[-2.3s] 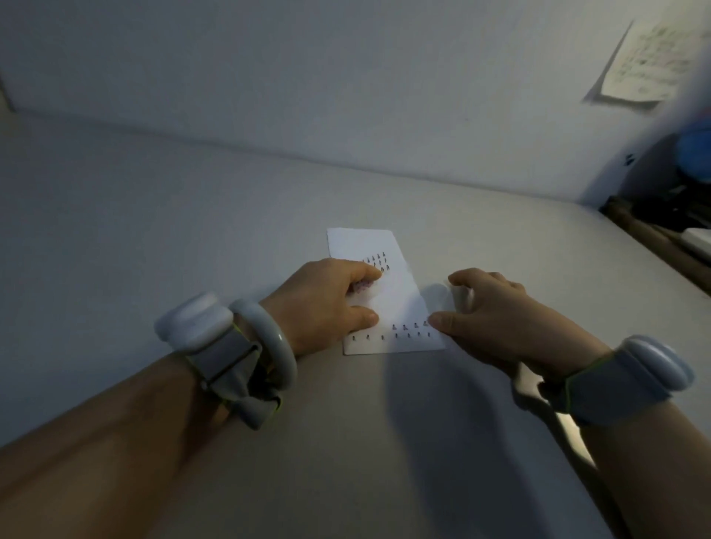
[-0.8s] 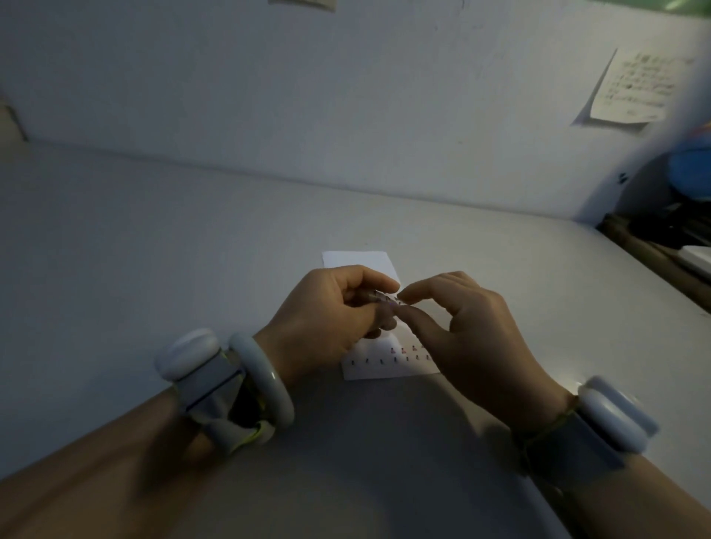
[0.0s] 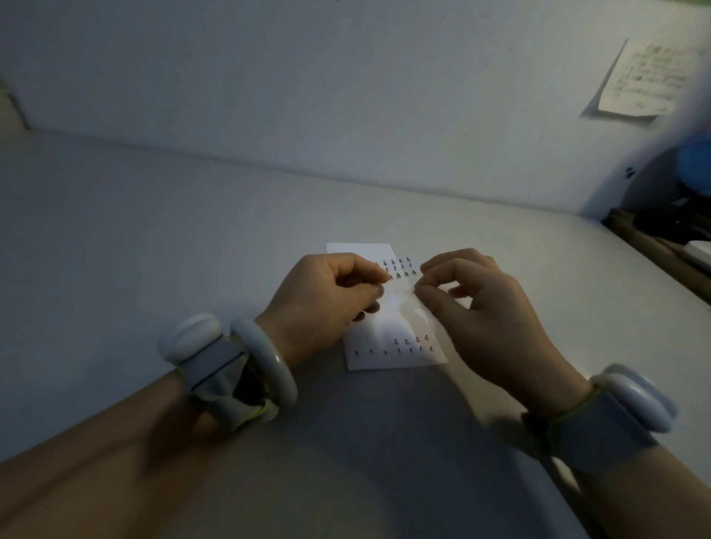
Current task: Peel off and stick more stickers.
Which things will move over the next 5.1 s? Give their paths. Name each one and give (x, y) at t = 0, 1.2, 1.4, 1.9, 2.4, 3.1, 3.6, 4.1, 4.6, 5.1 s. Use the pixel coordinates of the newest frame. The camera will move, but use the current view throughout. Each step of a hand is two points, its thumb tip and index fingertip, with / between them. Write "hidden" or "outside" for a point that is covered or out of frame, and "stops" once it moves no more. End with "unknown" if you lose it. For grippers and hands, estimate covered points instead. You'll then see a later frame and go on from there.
clear sticker sheet: (394, 277) (376, 285) (376, 285) (378, 284) (377, 286) (378, 285) (380, 287) (379, 286) (395, 279) (386, 292)
tiny shiny sticker: (417, 289) (384, 340) (380, 340) (382, 338) stops
left hand: (383, 283)/(397, 275) (377, 318)/(385, 276) (376, 320)/(385, 277) (375, 321)/(385, 280) (377, 322)/(385, 278) (377, 321)/(383, 279) (378, 321)/(385, 277) (377, 321)/(385, 279) (388, 298)/(402, 272) (397, 306)/(413, 278)
right hand: (416, 286)/(413, 291) (380, 334)/(382, 345) (375, 337)/(380, 342) (378, 335)/(383, 337) (381, 333)/(381, 342) (380, 327)/(381, 334) (389, 317)/(402, 324) (399, 328)/(406, 320) (396, 295)/(395, 297) (395, 296)/(391, 290)

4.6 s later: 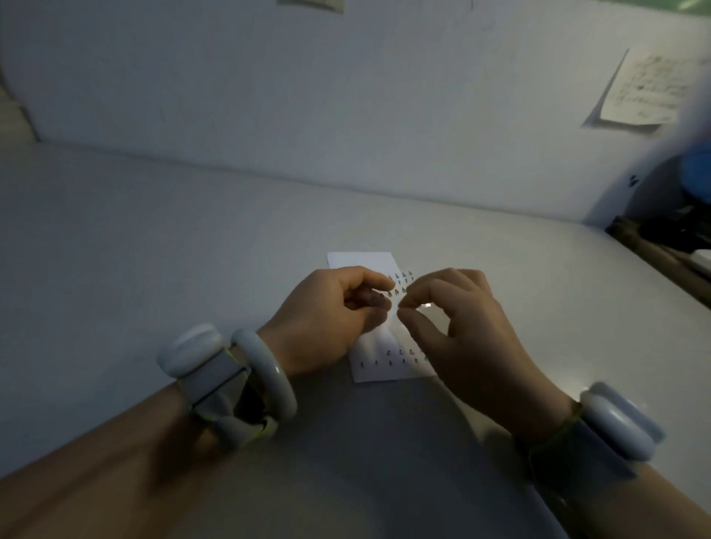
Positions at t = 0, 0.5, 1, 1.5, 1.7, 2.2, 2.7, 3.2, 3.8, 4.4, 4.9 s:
clear sticker sheet: (397, 290) (387, 302) (389, 309) (388, 308) (389, 308) (390, 307) (394, 304) (384, 271) (369, 286) (373, 288) (375, 288)
tiny shiny sticker: hidden hidden hidden hidden hidden hidden (406, 303) (416, 296) (378, 351) stops
left hand: (389, 309)/(403, 283) (399, 317)/(415, 289) (398, 309)/(416, 298) (396, 308)/(413, 297) (394, 307)/(413, 297) (395, 307)/(410, 297) (400, 305)/(410, 294) (367, 290)/(386, 276) (368, 329)/(378, 281) (366, 331)/(377, 287) (364, 334)/(377, 290)
right hand: (397, 306)/(397, 308) (396, 307)/(392, 301) (398, 311)/(396, 314) (398, 312)/(396, 317) (396, 311)/(397, 316) (398, 311)/(399, 316) (405, 301)/(405, 314) (421, 290)/(409, 297) (380, 340)/(376, 357) (378, 349)/(377, 356) (378, 344)/(400, 342)

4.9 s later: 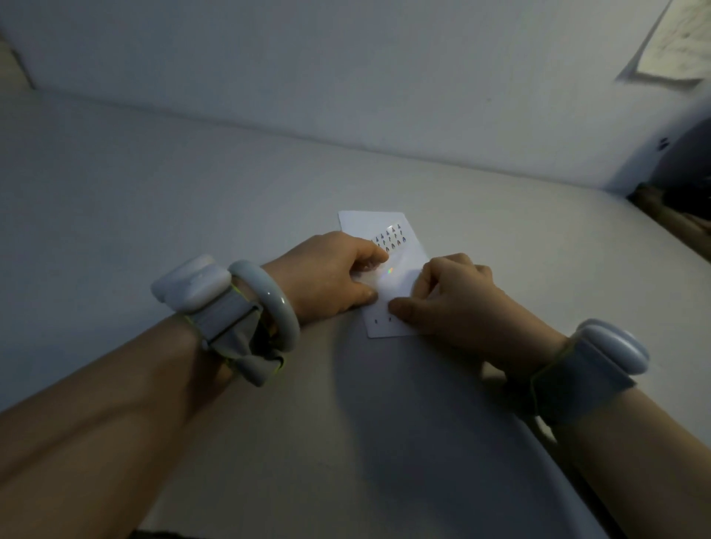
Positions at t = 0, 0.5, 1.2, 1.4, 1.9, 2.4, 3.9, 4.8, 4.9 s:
clear sticker sheet: (390, 244) (389, 243) (399, 247) (395, 248) (393, 253) (395, 253) (382, 235) (370, 239) (371, 239)
tiny shiny sticker: hidden hidden hidden hidden hidden (404, 261) (402, 276) (382, 307) (382, 307)
left hand: (377, 291)/(391, 248) (378, 288)/(392, 244) (407, 264)/(424, 232) (410, 260)/(425, 233) (399, 245)/(420, 238) (399, 245)/(421, 240) (380, 241)/(396, 232) (381, 287)/(391, 242) (382, 288)/(391, 242)
right hand: (391, 300)/(414, 299) (404, 290)/(417, 297) (404, 260)/(399, 250) (404, 263)/(399, 258) (406, 269)/(402, 268) (403, 268)/(401, 262) (403, 265)/(402, 274) (381, 301)/(382, 312) (381, 301)/(383, 312)

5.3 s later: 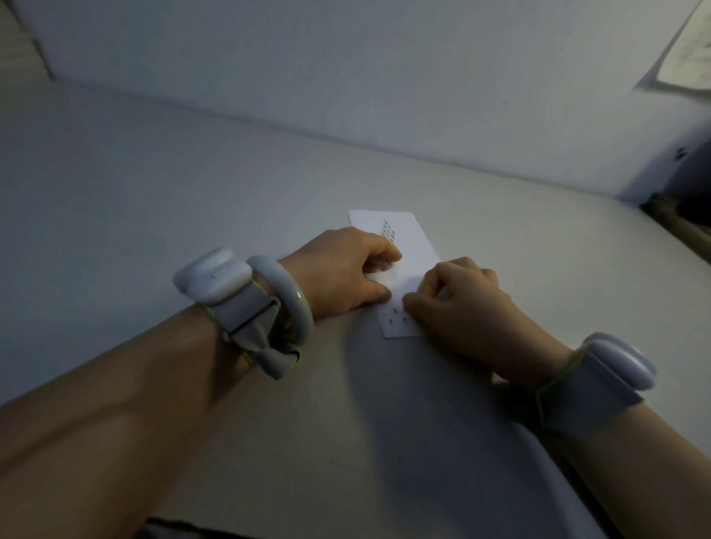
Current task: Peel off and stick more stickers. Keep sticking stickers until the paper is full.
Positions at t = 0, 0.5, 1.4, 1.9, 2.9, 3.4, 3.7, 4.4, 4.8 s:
clear sticker sheet: (388, 240) (386, 240) (437, 244) (411, 243) (408, 245) stops
left hand: (395, 288)/(405, 246) (395, 288)/(404, 245) (419, 221)/(423, 237) (437, 255)/(449, 230) (436, 250)/(446, 233) stops
right hand: (403, 293)/(421, 303) (413, 298)/(427, 296) (453, 250)/(454, 223) (438, 253)/(441, 236) (434, 255)/(432, 242) (437, 255)/(438, 241) (441, 250)/(433, 238) (450, 247)/(443, 250) (450, 251)/(444, 257)

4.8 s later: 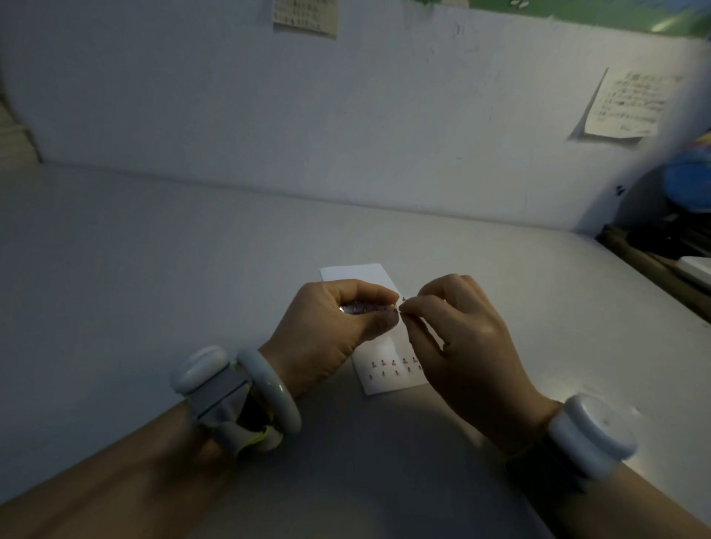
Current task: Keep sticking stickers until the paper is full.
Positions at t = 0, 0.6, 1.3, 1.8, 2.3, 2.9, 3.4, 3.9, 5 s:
clear sticker sheet: (370, 308) (372, 307) (368, 320) (366, 324) (366, 326) (374, 305) (376, 312) (373, 311) (372, 323)
tiny shiny sticker: (401, 308) (418, 312) (426, 348) stops
tiny shiny sticker: hidden hidden hidden hidden hidden hidden hidden (400, 317) (418, 345)
left hand: (399, 311)/(402, 293) (393, 309)/(396, 295) (383, 346)/(384, 294) (382, 348)/(382, 301) (382, 350)/(382, 300) (391, 310)/(399, 291) (400, 313)/(407, 300) (393, 305)/(404, 301) (393, 352)/(386, 292)
right hand: (411, 308)/(408, 313) (424, 302)/(417, 308) (428, 330)/(425, 343) (422, 334)/(435, 322) (427, 333)/(436, 317) (399, 309)/(396, 295) (398, 314)/(396, 311) (396, 316)/(399, 322) (419, 336)/(420, 351)

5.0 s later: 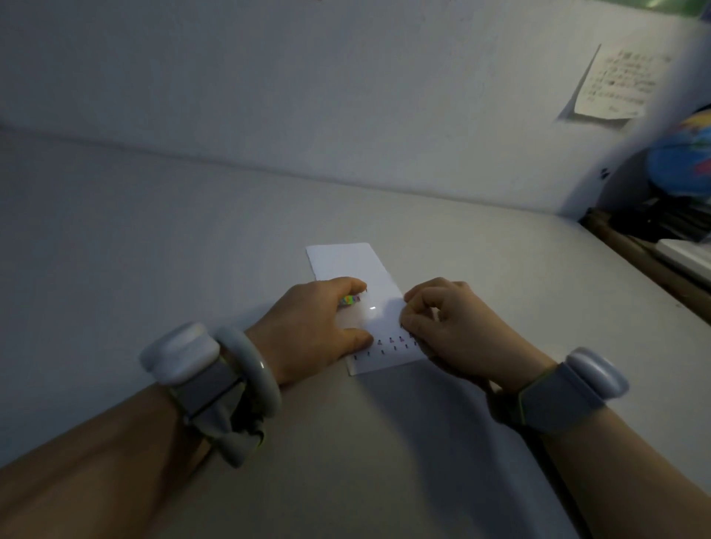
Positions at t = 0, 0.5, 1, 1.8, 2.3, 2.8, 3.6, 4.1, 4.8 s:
clear sticker sheet: (355, 300) (353, 302) (353, 303) (359, 288) (362, 289) (364, 287) (364, 283) (350, 298) (348, 304)
tiny shiny sticker: hidden hidden hidden hidden hidden (385, 293) (403, 295) (392, 327) (390, 329)
left hand: (376, 329)/(370, 269) (375, 331)/(371, 272) (375, 332)/(369, 273) (379, 291)/(388, 271) (387, 300)/(396, 275) (377, 283)/(396, 271) (359, 273)/(378, 269) (370, 323)/(364, 266) (367, 327)/(366, 275)
right hand: (404, 314)/(404, 329) (402, 316)/(413, 315) (396, 310)/(416, 301) (383, 287)/(383, 292) (383, 294)/(378, 290) (386, 293)/(384, 298) (405, 287)/(401, 293) (394, 315)/(389, 324) (392, 315)/(392, 324)

